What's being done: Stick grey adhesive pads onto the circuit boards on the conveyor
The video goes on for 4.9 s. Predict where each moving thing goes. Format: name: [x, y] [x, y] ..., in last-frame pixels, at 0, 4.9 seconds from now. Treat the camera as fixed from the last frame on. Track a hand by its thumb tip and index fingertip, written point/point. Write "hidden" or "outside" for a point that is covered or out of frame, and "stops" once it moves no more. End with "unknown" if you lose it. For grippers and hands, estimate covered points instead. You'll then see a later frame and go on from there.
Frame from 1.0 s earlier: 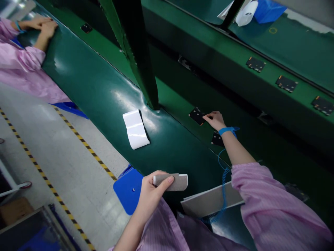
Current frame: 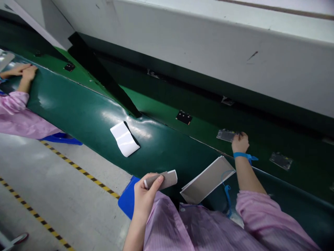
left hand: [162, 176]/[162, 180] [170, 180]/[165, 172]
right hand: [237, 134]/[242, 129] outside/[320, 201]

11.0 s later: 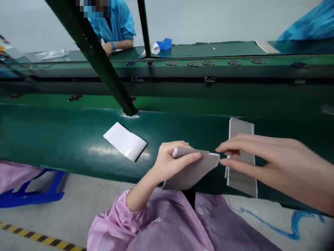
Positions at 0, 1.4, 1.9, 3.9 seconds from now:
grey adhesive pad sheet with curled end: [190, 167] [155, 136] [156, 137] [171, 154]
small black circuit board: [132, 100] [132, 100] [142, 96] [216, 105]
left hand: [200, 154]/[195, 159] [157, 116]/[159, 120] [158, 116]/[159, 120] [172, 123]/[168, 126]

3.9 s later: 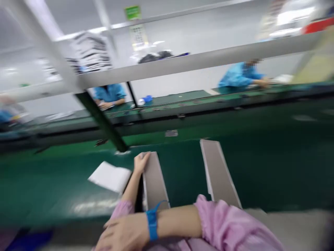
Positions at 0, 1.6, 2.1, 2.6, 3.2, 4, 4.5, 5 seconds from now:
grey adhesive pad sheet with curled end: [155, 181] [151, 184] [155, 202] [154, 200] [151, 186] [149, 179] [147, 174] [147, 176]
small black circuit board: [101, 142] [101, 142] [101, 142] [101, 142] [101, 142] [101, 142] [101, 142] [135, 138]
left hand: [152, 153]/[150, 156] [147, 166]/[147, 169] [145, 170]/[146, 170] [147, 168]/[148, 169] [154, 159]/[156, 162] [148, 152]/[149, 156] stops

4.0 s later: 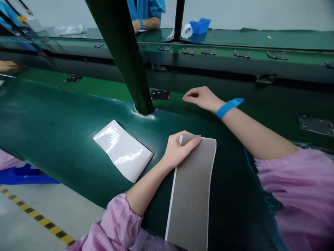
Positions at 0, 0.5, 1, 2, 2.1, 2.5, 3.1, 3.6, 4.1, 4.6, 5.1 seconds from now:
grey adhesive pad sheet with curled end: [192, 192] [188, 175] [188, 179] [193, 191] [191, 187] [191, 182] [191, 188] [189, 214] [202, 224] [219, 236] [231, 224]
small black circuit board: [161, 94] [161, 94] [172, 95] [220, 99] [223, 99] [252, 101] [316, 129] stops
left hand: [201, 137]/[198, 142] [193, 130]/[192, 135] [194, 131]/[192, 136] [197, 134]/[190, 135] [197, 134]/[189, 135] [198, 135]/[189, 134] [203, 148]/[191, 143] [200, 174]/[185, 165] unknown
right hand: [182, 100]/[183, 101] [171, 92]/[171, 93] [178, 94]/[177, 92] unknown

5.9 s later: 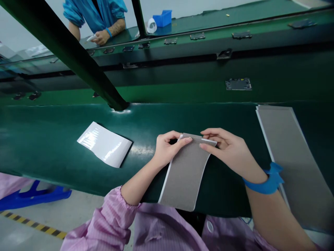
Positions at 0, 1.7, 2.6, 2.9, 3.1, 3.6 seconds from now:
grey adhesive pad sheet with curled end: [187, 172] [163, 157] [157, 134] [157, 135] [157, 137] [158, 139]
left hand: [191, 138]/[186, 143] [159, 114]/[160, 118] [149, 106]/[151, 111] stops

